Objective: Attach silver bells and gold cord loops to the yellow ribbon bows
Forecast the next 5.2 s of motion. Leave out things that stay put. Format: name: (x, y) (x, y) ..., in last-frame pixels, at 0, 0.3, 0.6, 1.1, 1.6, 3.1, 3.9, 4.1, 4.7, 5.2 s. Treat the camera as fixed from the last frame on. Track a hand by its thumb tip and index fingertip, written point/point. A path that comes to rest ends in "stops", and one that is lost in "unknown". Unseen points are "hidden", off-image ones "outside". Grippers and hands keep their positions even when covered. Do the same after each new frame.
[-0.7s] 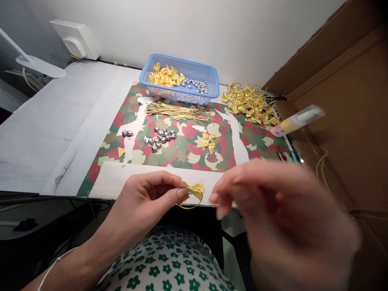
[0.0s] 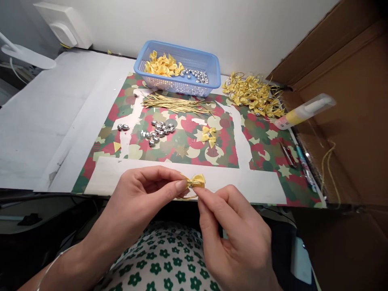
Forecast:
yellow ribbon bow with silver bell and gold loop: (194, 183) (194, 183) (194, 183) (196, 183) (195, 186) (202, 190) (195, 193) (194, 190) (193, 190) (192, 193)
left hand: (190, 181)/(188, 183) (190, 180)/(187, 183) (190, 182)/(188, 183) (191, 182)/(191, 185) (191, 183)/(191, 189) (192, 199)/(197, 204) (196, 190)/(193, 201) (193, 188)/(191, 198) (195, 188)/(191, 196) (194, 192)/(189, 198)
right hand: (207, 203)/(192, 188) (207, 203)/(194, 187) (206, 202)/(192, 187) (210, 198)/(196, 196) (209, 194)/(197, 200) (203, 192)/(198, 197) (209, 198)/(195, 201) (211, 194)/(195, 195) (210, 193)/(193, 189) (209, 194)/(193, 197)

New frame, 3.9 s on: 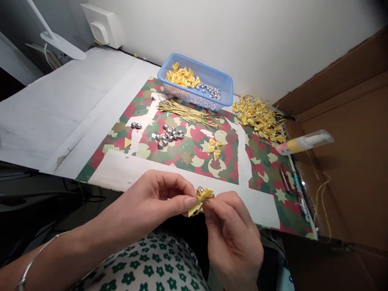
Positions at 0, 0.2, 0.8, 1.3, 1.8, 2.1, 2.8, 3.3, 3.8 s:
yellow ribbon bow with silver bell and gold loop: (201, 200) (200, 198) (199, 197) (198, 200) (200, 197) (202, 200) (195, 197) (194, 190) (190, 193)
left hand: (203, 198)/(198, 208) (200, 196)/(197, 205) (202, 196)/(197, 203) (202, 199)/(195, 204) (194, 197)/(193, 204) (189, 200)/(196, 202) (185, 194)/(195, 190) (190, 188)/(192, 179) (190, 187)/(187, 170)
right hand: (211, 208)/(200, 208) (213, 205)/(200, 203) (212, 204)/(199, 197) (212, 205)/(199, 205) (219, 205)/(233, 186) (215, 206)/(212, 203) (211, 212)/(197, 212) (252, 234)/(229, 223) (198, 200)/(191, 200)

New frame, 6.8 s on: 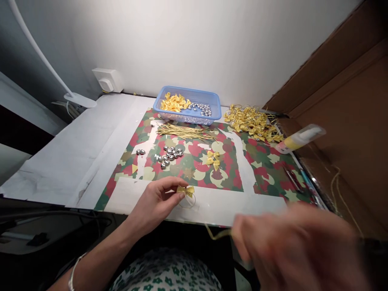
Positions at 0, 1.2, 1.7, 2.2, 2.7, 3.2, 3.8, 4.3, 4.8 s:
yellow ribbon bow with silver bell and gold loop: (186, 192) (195, 205) (194, 193) (196, 193) (193, 195) (193, 199) (193, 195) (192, 188) (193, 188)
needle with yellow thread: hidden (214, 203) (192, 218) (174, 231) hidden hidden hidden hidden hidden
left hand: (185, 192)/(190, 189) (193, 203)/(194, 196) (189, 192)/(195, 202) (198, 201)/(197, 208) (192, 195)/(190, 208) (194, 189)/(190, 202) (194, 193)/(195, 204) (189, 193)/(194, 202) (188, 196)/(197, 202)

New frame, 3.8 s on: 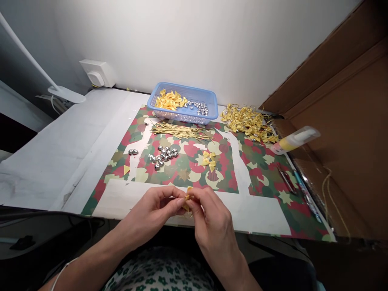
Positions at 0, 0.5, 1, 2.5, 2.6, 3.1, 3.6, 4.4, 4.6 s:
yellow ribbon bow with silver bell and gold loop: (188, 198) (187, 190) (188, 190) (184, 197) (186, 200) (184, 197) (175, 194) (209, 204) (211, 207)
needle with yellow thread: hidden hidden hidden (218, 190) (217, 191) (222, 191) (247, 195) (235, 197) (235, 197)
left hand: (189, 196)/(190, 207) (184, 196)/(189, 204) (183, 199)/(192, 205) (177, 191)/(177, 199) (178, 196)/(177, 204) (186, 198)/(163, 203) (179, 195)/(166, 199) (208, 204)/(206, 207) (217, 212)/(215, 206)
right hand: (194, 198)/(185, 199) (193, 195)/(185, 198) (191, 197)/(185, 196) (236, 187)/(233, 189) (234, 189)/(230, 190) (237, 195)/(232, 198) (266, 206)/(258, 205) (283, 178)/(283, 177) (285, 176)/(281, 176)

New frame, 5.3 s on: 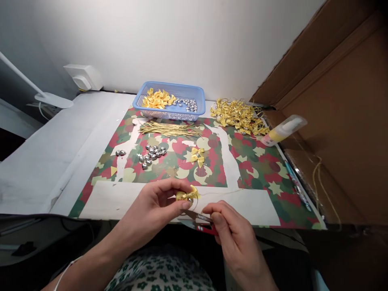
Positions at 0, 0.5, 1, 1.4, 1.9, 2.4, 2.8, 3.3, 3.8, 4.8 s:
yellow ribbon bow with silver bell and gold loop: (188, 196) (181, 188) (184, 193) (181, 190) (187, 191) (182, 183) (171, 183) (179, 195) (183, 198) (176, 174)
red and black thread snips: (205, 223) (200, 213) (198, 210) (220, 197) (248, 176) stops
left hand: (192, 200)/(192, 192) (185, 192)/(188, 185) (185, 197)/(192, 191) (183, 193)/(187, 174) (186, 187)/(188, 172) (175, 195)/(178, 175) (168, 181)/(173, 171) (173, 193)/(179, 192) (181, 183)/(173, 199) (180, 176)/(183, 171)
right hand: (215, 209)/(204, 219) (199, 220)/(190, 211) (198, 214)/(189, 211) (223, 198)/(212, 192) (218, 185)/(217, 172) (198, 189)/(185, 184) (184, 195)/(183, 172) (185, 203)/(184, 202) (192, 192)/(192, 209) (194, 175)/(189, 168)

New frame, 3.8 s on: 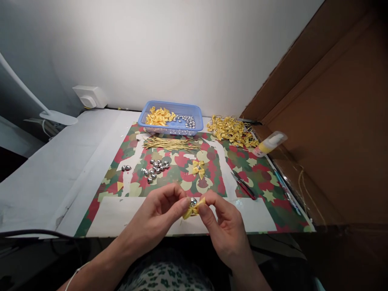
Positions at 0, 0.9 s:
yellow ribbon bow with silver bell and gold loop: (194, 208) (185, 187)
left hand: (192, 195)/(185, 209) (188, 188)/(190, 184)
right hand: (201, 202)/(201, 218) (202, 187)/(195, 180)

